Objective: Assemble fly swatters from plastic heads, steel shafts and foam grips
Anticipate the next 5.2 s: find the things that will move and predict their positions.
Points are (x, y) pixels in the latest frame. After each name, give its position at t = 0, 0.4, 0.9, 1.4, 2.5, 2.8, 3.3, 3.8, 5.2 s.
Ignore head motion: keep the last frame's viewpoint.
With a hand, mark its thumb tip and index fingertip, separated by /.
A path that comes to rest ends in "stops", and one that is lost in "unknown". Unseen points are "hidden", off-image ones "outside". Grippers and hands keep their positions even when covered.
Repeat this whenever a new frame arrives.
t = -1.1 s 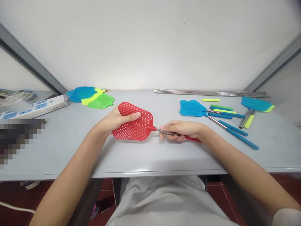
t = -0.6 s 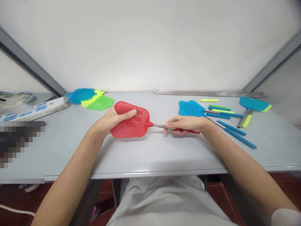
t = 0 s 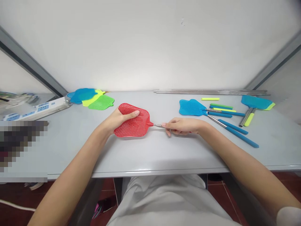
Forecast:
red plastic swatter head: (132, 121) (133, 123) (133, 123) (132, 122) (132, 122) (132, 121) (136, 124) (138, 124) (139, 125)
left hand: (141, 113)/(139, 115) (141, 116)/(140, 118) (142, 115)/(141, 117) (140, 113)/(139, 117) (139, 113)/(139, 116) (140, 113)/(140, 116) (144, 116)/(143, 119) (146, 116)/(145, 119) (147, 116)/(147, 119)

